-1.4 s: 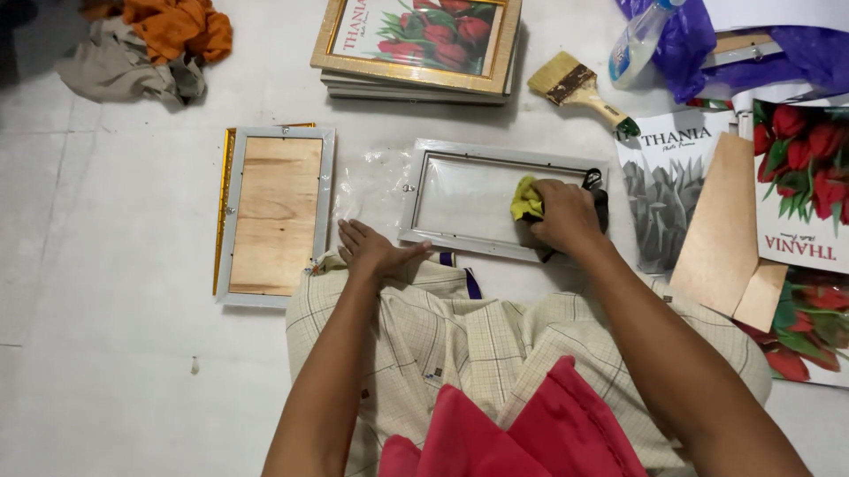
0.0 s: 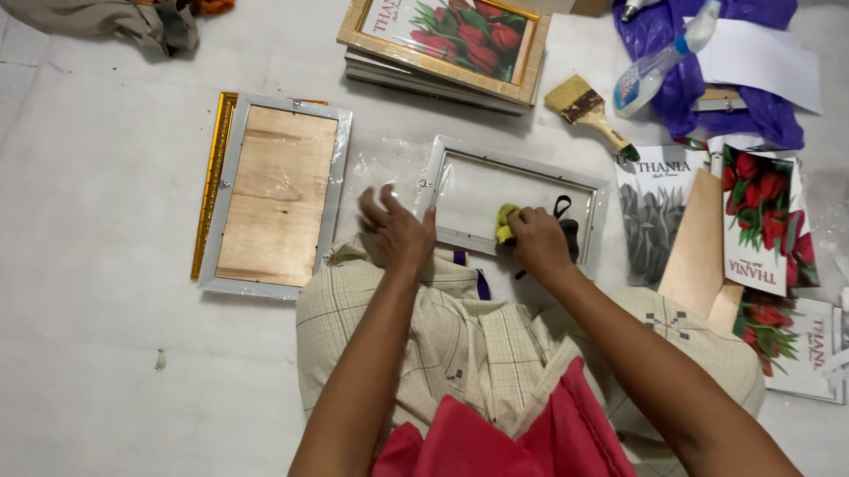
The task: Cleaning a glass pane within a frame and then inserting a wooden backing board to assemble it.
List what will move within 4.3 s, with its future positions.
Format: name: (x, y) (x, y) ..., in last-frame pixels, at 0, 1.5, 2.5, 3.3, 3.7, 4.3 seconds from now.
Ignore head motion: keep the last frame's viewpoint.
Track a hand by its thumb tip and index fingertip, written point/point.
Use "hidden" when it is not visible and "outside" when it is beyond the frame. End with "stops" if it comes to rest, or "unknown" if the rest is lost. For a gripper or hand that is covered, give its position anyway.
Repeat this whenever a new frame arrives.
yellow and black cleaning cloth: (528, 229) (489, 169) (488, 173) (488, 177) (551, 209) (492, 191)
left hand: (431, 210)/(390, 185) (437, 189)/(436, 181) (435, 186)/(435, 177) (434, 178)/(432, 170) (443, 190)/(430, 164) (439, 187)/(431, 169)
right hand: (522, 228)/(515, 224) (474, 181)/(469, 163) (481, 186)/(464, 173) (480, 196)/(464, 172) (548, 223)/(530, 202) (478, 204)/(468, 179)

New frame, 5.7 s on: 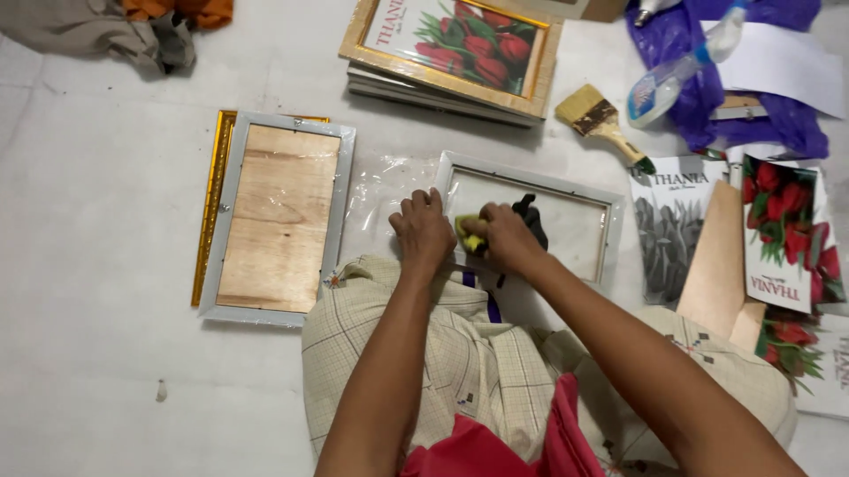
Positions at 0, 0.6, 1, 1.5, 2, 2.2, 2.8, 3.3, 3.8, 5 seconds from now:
yellow and black cleaning cloth: (491, 233) (501, 200) (503, 234) (506, 214) (512, 253) (515, 257) (528, 237) (527, 236) (562, 242) (528, 239)
left hand: (445, 219)/(434, 192) (480, 257)/(440, 186) (464, 245)/(436, 187) (463, 253)/(431, 189) (462, 255)/(433, 190) (463, 259)/(432, 192) (467, 264)/(430, 191) (464, 267)/(428, 195) (471, 264)/(446, 196) (521, 234)/(533, 214)
right hand: (481, 247)/(467, 229) (494, 219)/(479, 193) (492, 245)/(476, 228) (497, 217)/(485, 204) (496, 263)/(487, 251) (504, 263)/(490, 249) (517, 245)/(505, 236) (520, 240)/(504, 223) (574, 218)/(573, 203) (556, 232)/(552, 231)

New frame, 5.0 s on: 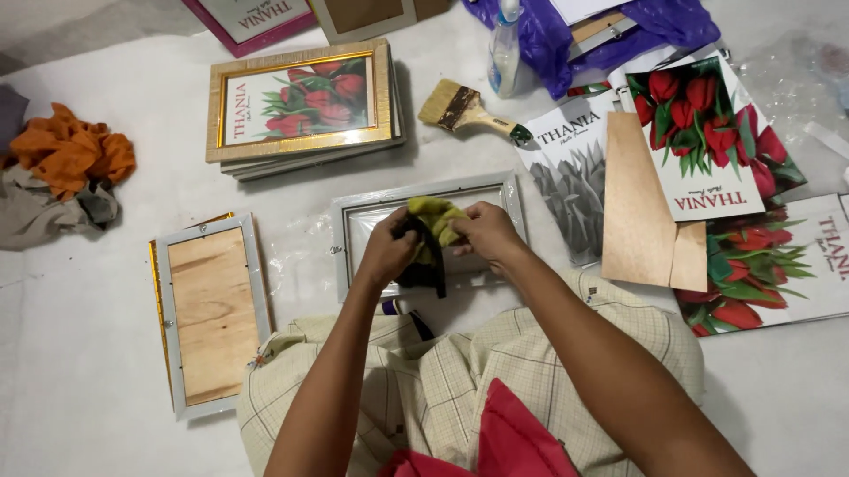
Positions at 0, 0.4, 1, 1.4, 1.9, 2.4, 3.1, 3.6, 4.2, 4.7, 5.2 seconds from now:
yellow and black cleaning cloth: (428, 238) (418, 241) (405, 222) (427, 268) (433, 218) (440, 235) (459, 218) (457, 244) (459, 241) (443, 236) (440, 258)
left hand: (415, 239)/(425, 212) (419, 241)/(426, 223) (431, 207)/(430, 200) (453, 265)/(455, 261) (465, 209)/(461, 201) (466, 233)/(471, 221) (487, 209)/(483, 200) (490, 237)/(492, 229) (496, 224)/(492, 223) (473, 232)/(474, 219) (467, 247)/(468, 238)
right hand: (449, 222)/(463, 216) (458, 223)/(456, 216) (497, 174)/(493, 161) (528, 192)/(523, 190) (537, 191)/(525, 198) (532, 210)/(513, 203) (519, 221)/(528, 197) (518, 221)/(519, 201) (514, 221)/(521, 205) (518, 221)/(509, 208) (522, 228)/(508, 197)

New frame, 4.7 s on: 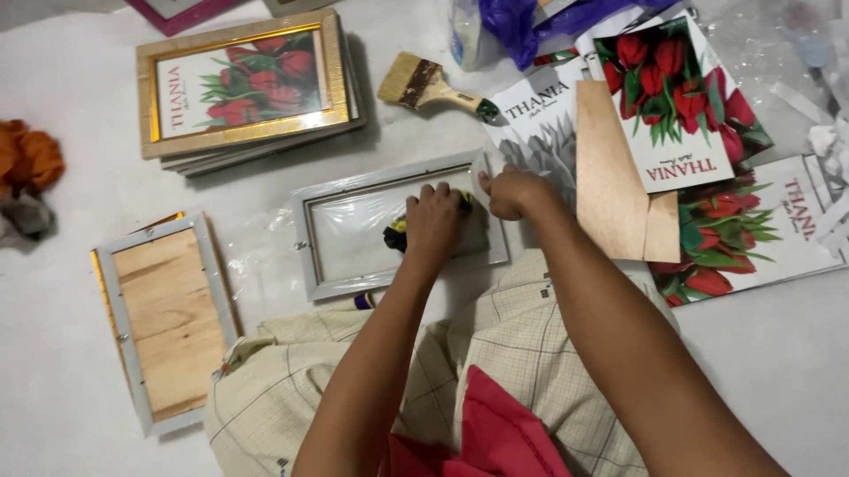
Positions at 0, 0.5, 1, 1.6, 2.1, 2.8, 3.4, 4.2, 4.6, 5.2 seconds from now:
yellow and black cleaning cloth: (423, 221) (421, 245) (405, 215) (407, 251) (397, 223) (397, 259) (380, 234) (374, 225) (370, 238) (363, 239)
left hand: (454, 215)/(454, 201) (448, 231)/(450, 221) (431, 200)/(432, 192) (436, 240)/(436, 230) (423, 205)/(422, 197) (422, 246)/(422, 240) (403, 214)/(405, 206) (396, 201)/(396, 195) (392, 224)/(397, 213) (378, 228)/(387, 212)
right hand: (499, 203)/(489, 188) (505, 209)/(489, 175) (501, 210)/(484, 178) (505, 213)/(490, 176) (501, 216)/(489, 180) (467, 236)/(452, 203) (459, 245)/(447, 210) (464, 244)/(451, 214) (459, 244)/(447, 213) (458, 239)/(447, 215)

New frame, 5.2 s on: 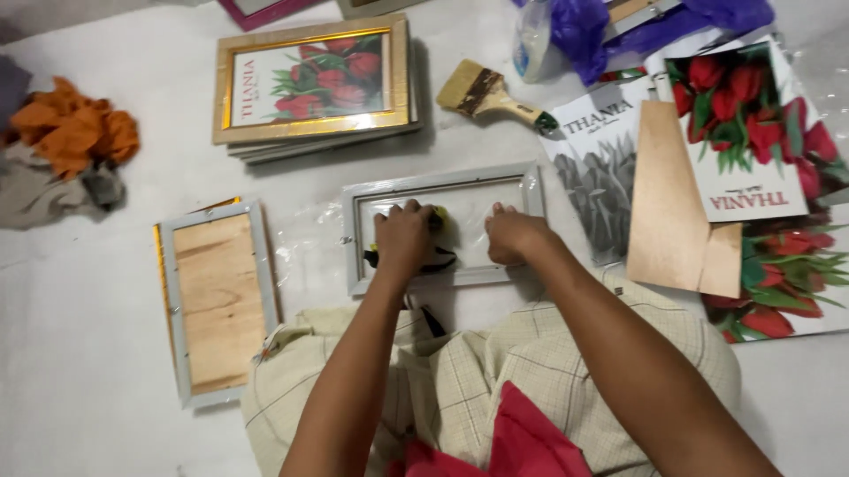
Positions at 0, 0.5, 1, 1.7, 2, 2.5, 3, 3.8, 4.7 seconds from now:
yellow and black cleaning cloth: (405, 238) (403, 237) (394, 256) (382, 235) (388, 266) (395, 248) (389, 237) (391, 259) (393, 279)
left hand: (422, 229)/(431, 214) (422, 231)/(427, 213) (410, 251)/(417, 236) (396, 225)/(399, 214) (403, 261)/(406, 247) (399, 243)/(397, 242) (391, 231)/(378, 224) (393, 247)/(379, 236) (392, 278)/(379, 260)

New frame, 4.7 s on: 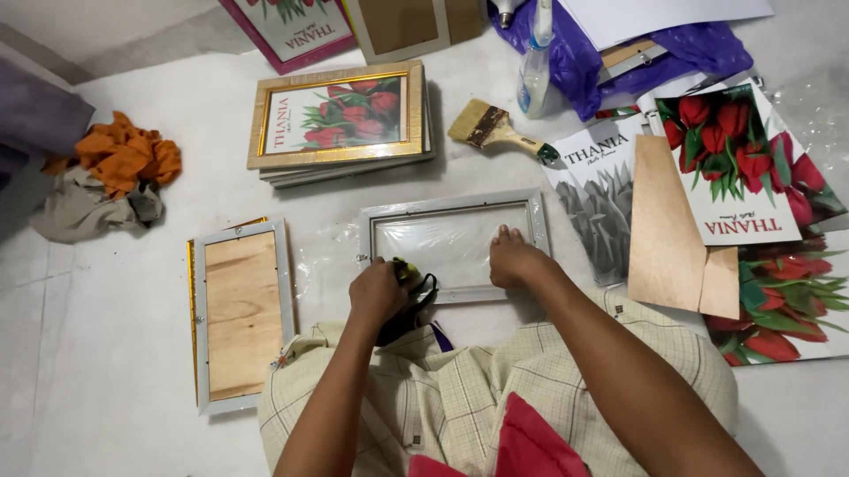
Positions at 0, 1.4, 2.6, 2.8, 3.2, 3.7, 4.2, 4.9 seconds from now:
yellow and black cleaning cloth: (405, 294) (387, 293) (411, 286) (416, 267) (416, 230) (423, 264) (427, 272) (440, 256)
left hand: (403, 292)/(391, 277) (390, 295)/(394, 280) (419, 283)/(429, 268) (423, 258)/(427, 247) (421, 222)/(425, 211) (443, 264)/(439, 243) (448, 265)/(447, 255) (464, 259)/(459, 239)

